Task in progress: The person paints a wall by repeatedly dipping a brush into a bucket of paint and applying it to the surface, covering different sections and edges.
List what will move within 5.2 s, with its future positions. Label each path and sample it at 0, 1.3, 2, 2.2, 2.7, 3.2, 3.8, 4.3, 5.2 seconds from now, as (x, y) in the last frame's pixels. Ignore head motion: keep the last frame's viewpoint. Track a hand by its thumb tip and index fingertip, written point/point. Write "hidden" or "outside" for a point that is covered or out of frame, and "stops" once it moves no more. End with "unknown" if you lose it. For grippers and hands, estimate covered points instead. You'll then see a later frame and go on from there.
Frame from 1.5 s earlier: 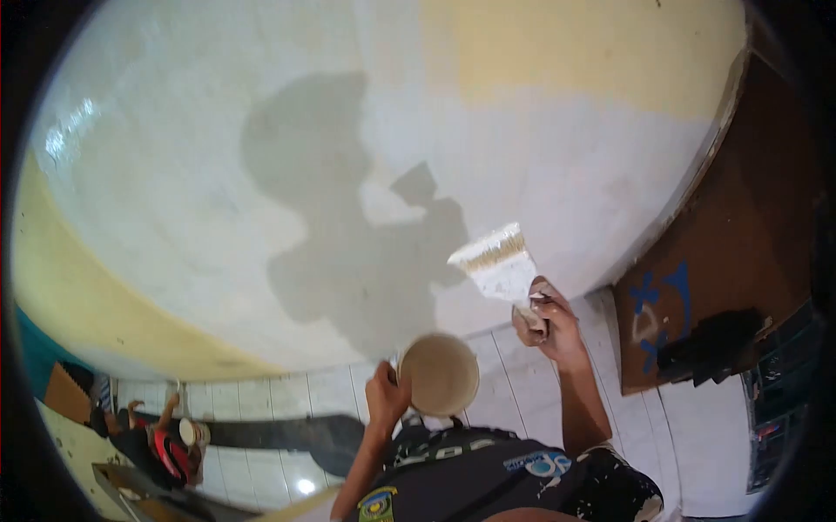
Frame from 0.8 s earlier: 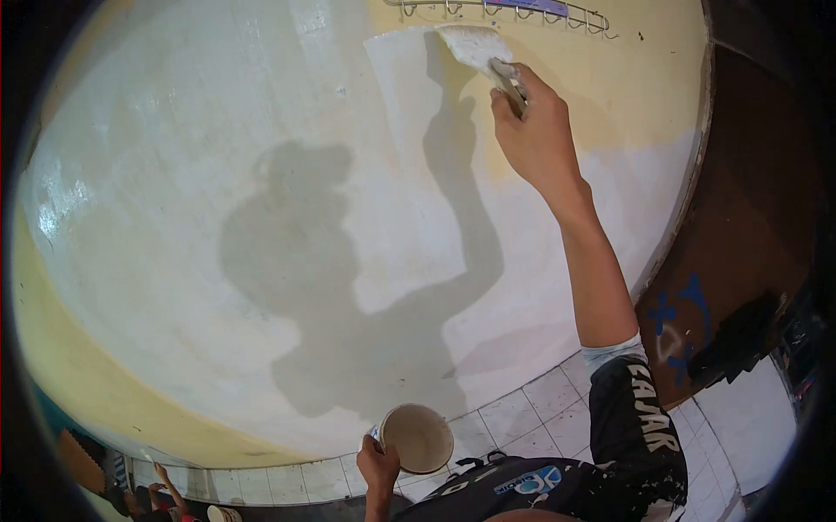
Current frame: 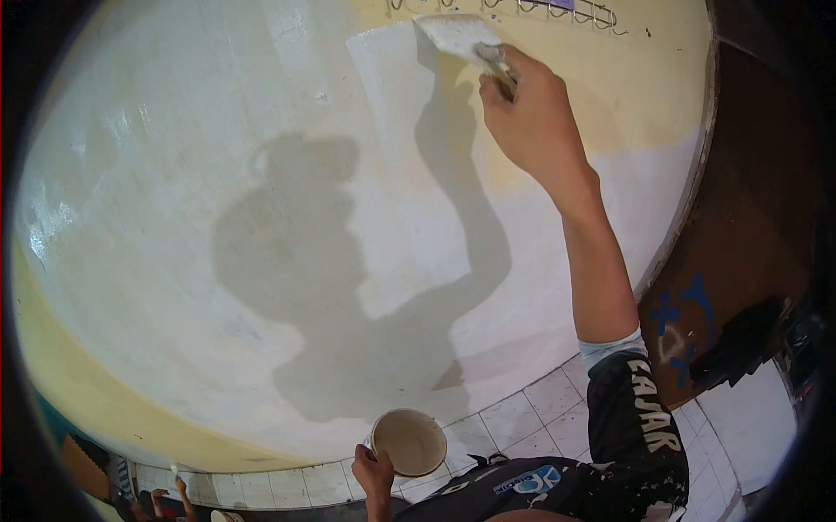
wide white paintbrush: (473, 44) (497, 183) (495, 255) (502, 260) (486, 106) (500, 108) (504, 289) (505, 91) (539, 186)
small white paint bucket: (408, 442) (426, 443) (422, 442) (424, 441) (430, 441) (421, 444) (423, 443) (432, 439) (454, 431)
left hand: (379, 453)/(372, 459) (396, 449)/(389, 456) (393, 451)/(386, 457) (395, 447)/(388, 454) (401, 449)/(393, 456) (392, 452)/(385, 459) (394, 450)/(387, 456) (402, 447)/(395, 453) (424, 437)/(416, 445)
right hand: (493, 87)/(495, 78) (514, 203)/(516, 192) (510, 284)/(506, 260) (514, 275)/(509, 260) (502, 150)/(497, 127) (526, 156)/(516, 132) (516, 308)/(513, 292) (529, 124)/(529, 111) (555, 200)/(552, 192)

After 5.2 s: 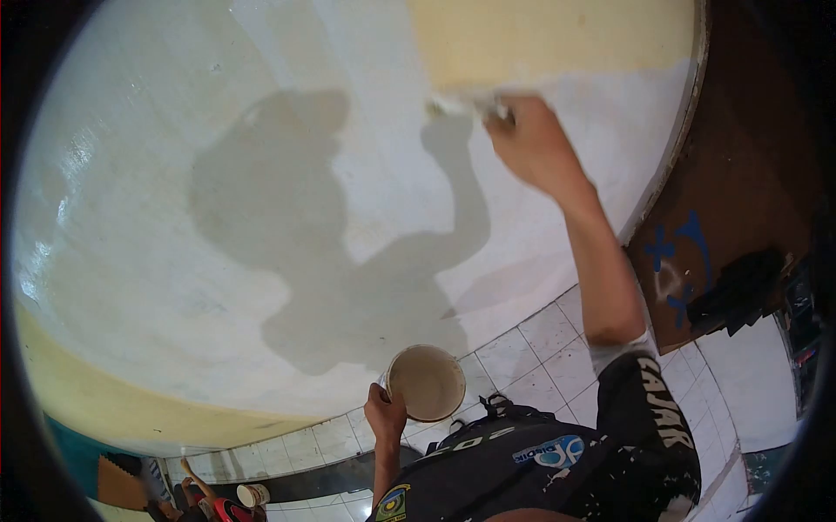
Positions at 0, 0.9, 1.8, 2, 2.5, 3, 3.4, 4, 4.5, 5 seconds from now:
wide white paintbrush: (470, 106) (505, 208) (490, 155) (508, 213) (472, 40) (478, 138) (498, 342) (492, 458) (602, 471) (664, 443)
small white paint bucket: (425, 384) (466, 370) (470, 374) (469, 380) (460, 403) (442, 410) (436, 451) (454, 496) (535, 482) (611, 466)
left hand: (394, 392)/(386, 400) (437, 379)/(428, 387) (443, 387)/(435, 397) (440, 392)/(431, 401) (429, 414)/(421, 421) (414, 424)/(405, 432) (408, 462)/(400, 470) (427, 504)/(418, 512) (506, 494)/(495, 503) (588, 477)/(577, 486)
right hand: (491, 120)/(490, 112) (518, 221)/(512, 212) (506, 198)/(500, 166) (522, 229)/(515, 214) (497, 37)/(494, 26) (493, 178)/(492, 149) (518, 362)/(514, 345) (519, 473)/(508, 459) (624, 477)/(614, 468) (680, 450)/(672, 443)

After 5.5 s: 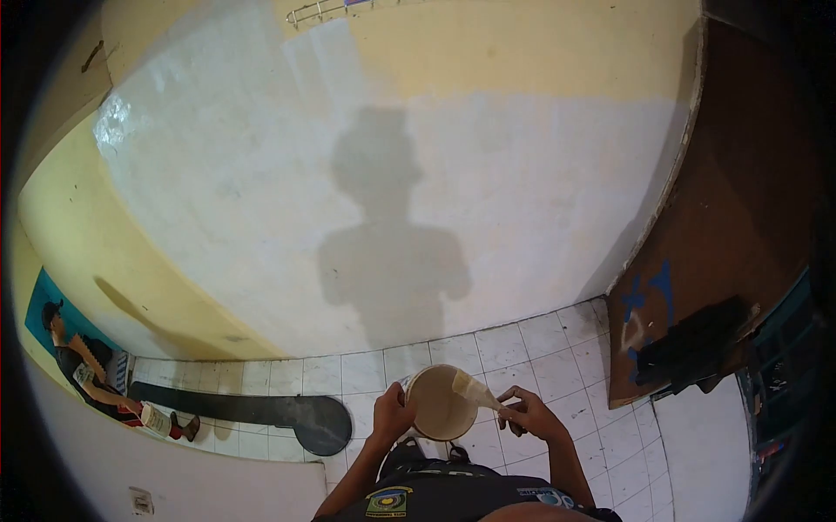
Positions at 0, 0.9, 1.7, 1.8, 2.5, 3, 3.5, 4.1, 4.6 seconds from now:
wide white paintbrush: (481, 395) (507, 365) (552, 265) (563, 262) (655, 228) (655, 238) (650, 246) (663, 237) (665, 239)
small white paint bucket: (440, 402) (475, 357) (532, 252) (544, 249) (636, 228) (655, 231) (659, 230) (656, 227) (648, 222)
left hand: (415, 398)/(402, 402) (448, 351)/(438, 352) (517, 246)/(512, 243) (529, 242)/(525, 238) (622, 219)/(618, 217) (644, 221)/(640, 217) (650, 222)/(646, 218) (645, 219)/(641, 215) (635, 215)/(631, 213)
right hand: (500, 412)/(500, 406) (519, 379)/(520, 379) (563, 275)/(563, 277) (573, 272)/(574, 275) (665, 238)/(663, 235) (662, 246)/(659, 244) (657, 253)/(654, 251) (673, 239)/(670, 243) (677, 245)/(670, 247)

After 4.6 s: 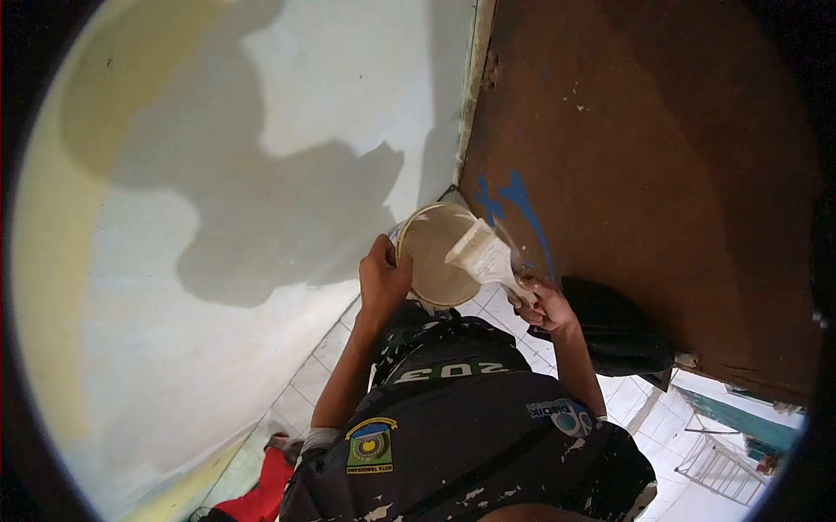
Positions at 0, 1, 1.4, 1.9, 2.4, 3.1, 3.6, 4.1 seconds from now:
wide white paintbrush: (494, 264) outside hidden hidden hidden hidden outside outside
small white paint bucket: (440, 254) (393, 222) (395, 211) (372, 218) (372, 215) (381, 215) (382, 223) (393, 221)
left hand: (404, 255)/(391, 260) (356, 227)/(342, 233) (359, 233)/(350, 247) (340, 237)/(335, 257) (341, 228)/(336, 255) (349, 228)/(344, 252) (349, 237)/(345, 258) (357, 241)/(348, 256)
right hand: (524, 281)/(510, 275) outside unknown

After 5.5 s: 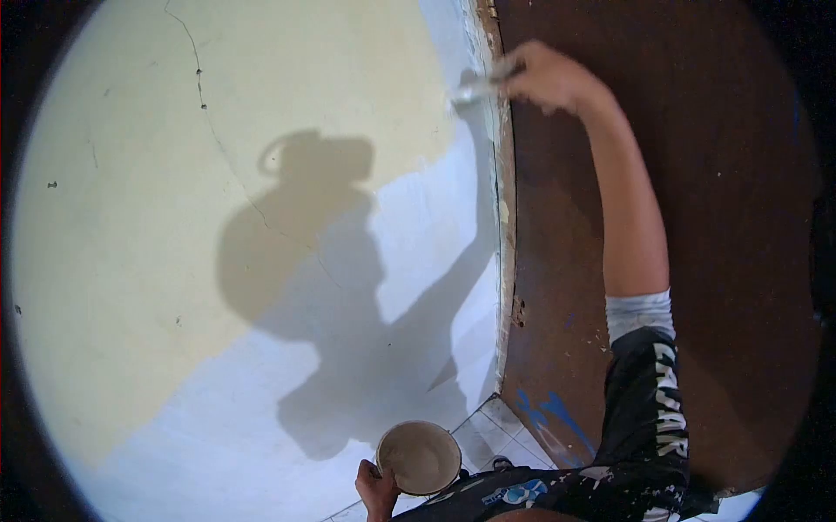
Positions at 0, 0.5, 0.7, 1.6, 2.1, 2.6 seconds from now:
wide white paintbrush: (479, 89) (457, 2) (474, 82) (484, 152) (487, 187) (481, 132)
small white paint bucket: (418, 458) (425, 448) (426, 449) (423, 459) (437, 452) (453, 453)
left hand: (386, 470)/(377, 477) (394, 459)/(386, 467) (396, 460)/(387, 468) (393, 473)/(386, 481) (404, 466)/(397, 474) (421, 468)/(414, 475)
right hand: (499, 90)/(503, 82) (472, 9)/(471, 7) (493, 99)/(490, 83) outside (507, 203)/(501, 186) (497, 142)/(494, 136)

